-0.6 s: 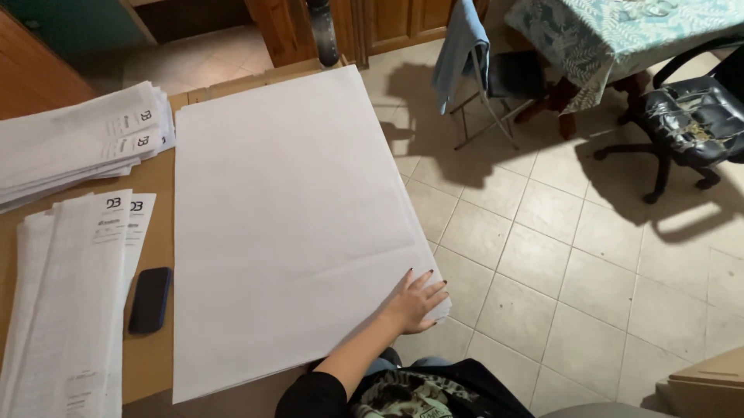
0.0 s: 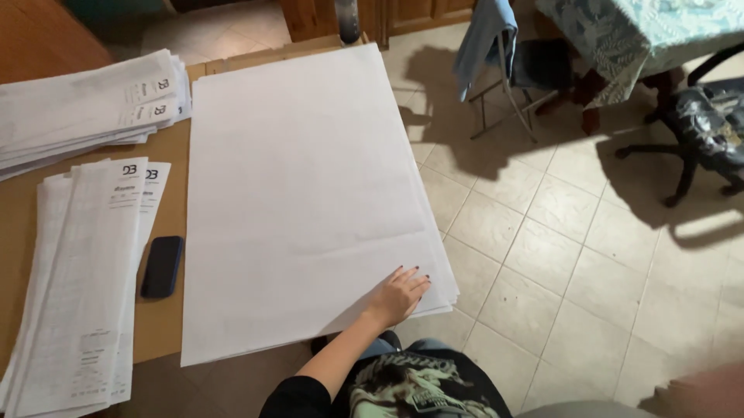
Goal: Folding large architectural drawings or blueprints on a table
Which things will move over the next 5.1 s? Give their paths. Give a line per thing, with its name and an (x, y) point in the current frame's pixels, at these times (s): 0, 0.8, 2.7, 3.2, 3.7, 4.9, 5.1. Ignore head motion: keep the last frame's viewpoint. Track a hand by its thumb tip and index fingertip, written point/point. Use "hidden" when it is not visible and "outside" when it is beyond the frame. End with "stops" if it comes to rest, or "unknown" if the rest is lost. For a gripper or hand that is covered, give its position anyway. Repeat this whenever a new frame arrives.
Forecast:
large white blueprint sheet: (305, 203) (306, 205) (282, 197) (287, 203) (293, 201) (304, 196) (304, 196)
left hand: (421, 301)/(430, 284) (426, 308)/(439, 279) (271, 247)/(287, 240) (305, 228)/(314, 204) (373, 246)/(369, 220) (375, 234)/(375, 219) (375, 234)/(376, 218)

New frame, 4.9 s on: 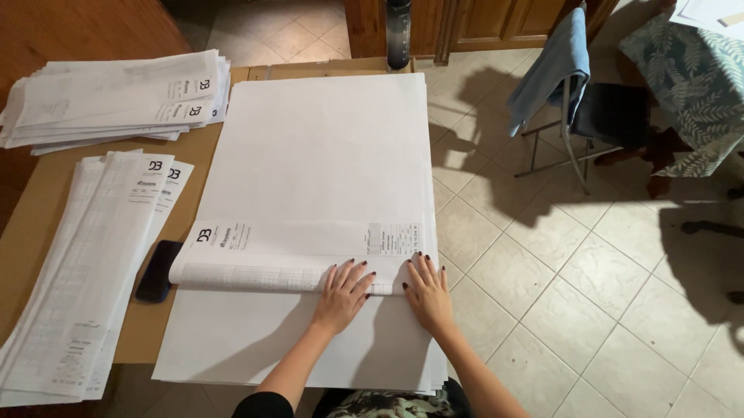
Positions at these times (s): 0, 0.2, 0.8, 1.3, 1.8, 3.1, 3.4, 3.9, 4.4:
large white blueprint sheet: (308, 232) (308, 231) (305, 231) (301, 231) (296, 233) (301, 221) (365, 232) (308, 171) (330, 199)
left hand: (368, 293)/(373, 276) (368, 293)/(374, 276) (377, 289)/(379, 268) (403, 293)/(402, 263) (384, 287)/(377, 262) (355, 271)/(367, 262) (348, 249)/(350, 262) (242, 244)/(250, 245) (281, 320)/(270, 296)
right hand: (405, 287)/(408, 263) (404, 287)/(407, 263) (402, 262)/(406, 239) (405, 260)/(403, 236) (407, 260)/(402, 237) (325, 332)/(337, 315) (318, 322)/(350, 295) (403, 305)/(384, 279) (346, 307)/(324, 279)

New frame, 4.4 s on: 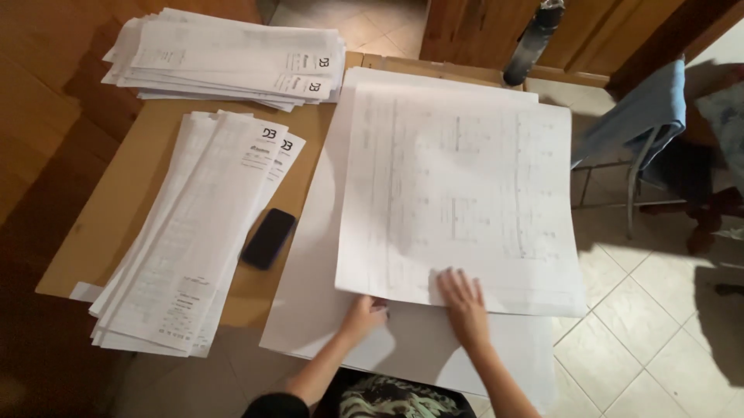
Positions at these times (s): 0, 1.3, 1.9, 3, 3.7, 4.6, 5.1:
large white blueprint sheet: (456, 197) (443, 211) (442, 208) (438, 208) (437, 217) (435, 218) (440, 223)
left hand: (385, 307)/(373, 281) (361, 305)/(362, 302) (355, 270)/(341, 247) (351, 263)/(339, 248) (336, 244)/(336, 250) (339, 251)/(336, 241) (380, 309)/(366, 268)
right hand: (453, 305)/(442, 275) (352, 247)/(363, 246) (352, 243)/(361, 242) (359, 300)/(361, 275) (358, 299)/(360, 274) (355, 336)/(353, 312) (447, 299)/(457, 275)

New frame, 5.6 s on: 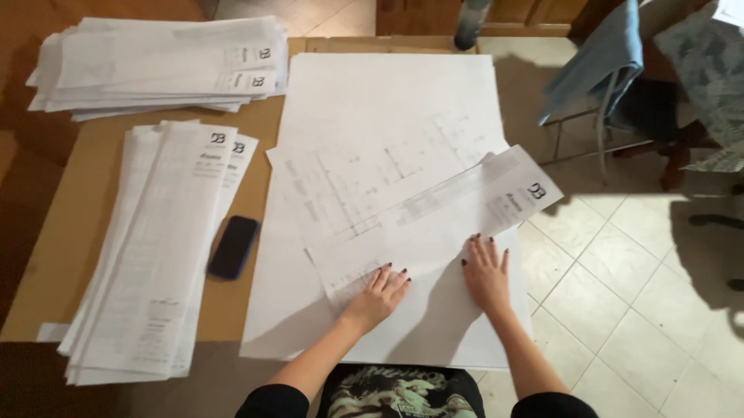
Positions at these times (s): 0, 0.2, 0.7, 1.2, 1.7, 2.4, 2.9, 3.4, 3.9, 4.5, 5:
large white blueprint sheet: (405, 209) (412, 205) (378, 218) (383, 212) (476, 123) (393, 213) (385, 249) (380, 225) (388, 217) stops
left hand: (397, 294)/(410, 282) (418, 272)/(429, 260) (350, 295)/(358, 284) (371, 276)/(390, 257) (444, 226)/(437, 251) (400, 296)/(405, 288) (384, 283)/(388, 266) (417, 282)/(422, 250) (404, 264)/(420, 244) stops
right hand: (464, 262)/(469, 240) (465, 265)/(467, 242) (459, 274)/(458, 251) (517, 253)/(525, 233) (452, 293)/(484, 250) (474, 291)/(463, 281) (506, 267)/(504, 269) (497, 229)/(497, 231) (496, 220)/(500, 204) stops

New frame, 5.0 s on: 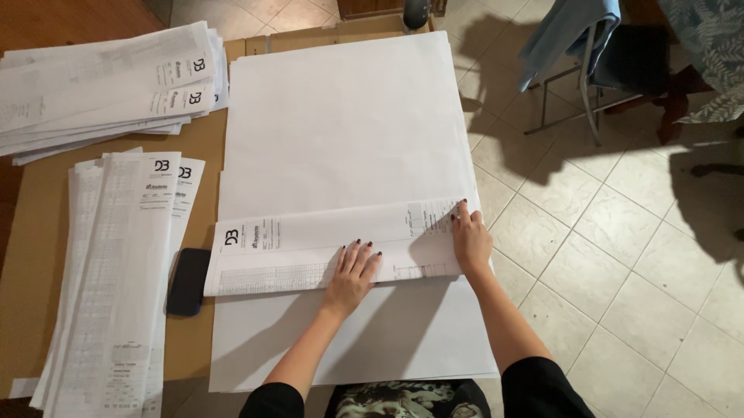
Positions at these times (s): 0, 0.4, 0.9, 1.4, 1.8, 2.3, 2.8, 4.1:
large white blueprint sheet: (343, 232) (341, 232) (338, 231) (336, 234) (331, 231) (339, 230) (341, 242) (329, 287)
left hand: (372, 281)/(381, 255) (377, 281)/(377, 252) (370, 282)/(376, 251) (289, 280)/(292, 255) (261, 289)/(255, 258) (330, 273)/(351, 268) (344, 280)/(358, 267) (316, 302)/(315, 291)
right hand: (455, 219)/(462, 202) (456, 220)/(463, 204) (372, 270)/(378, 243) (460, 270)/(469, 243) (473, 268)/(481, 248) (470, 274)/(485, 252) (468, 273)/(487, 252) (386, 284)/(390, 260)

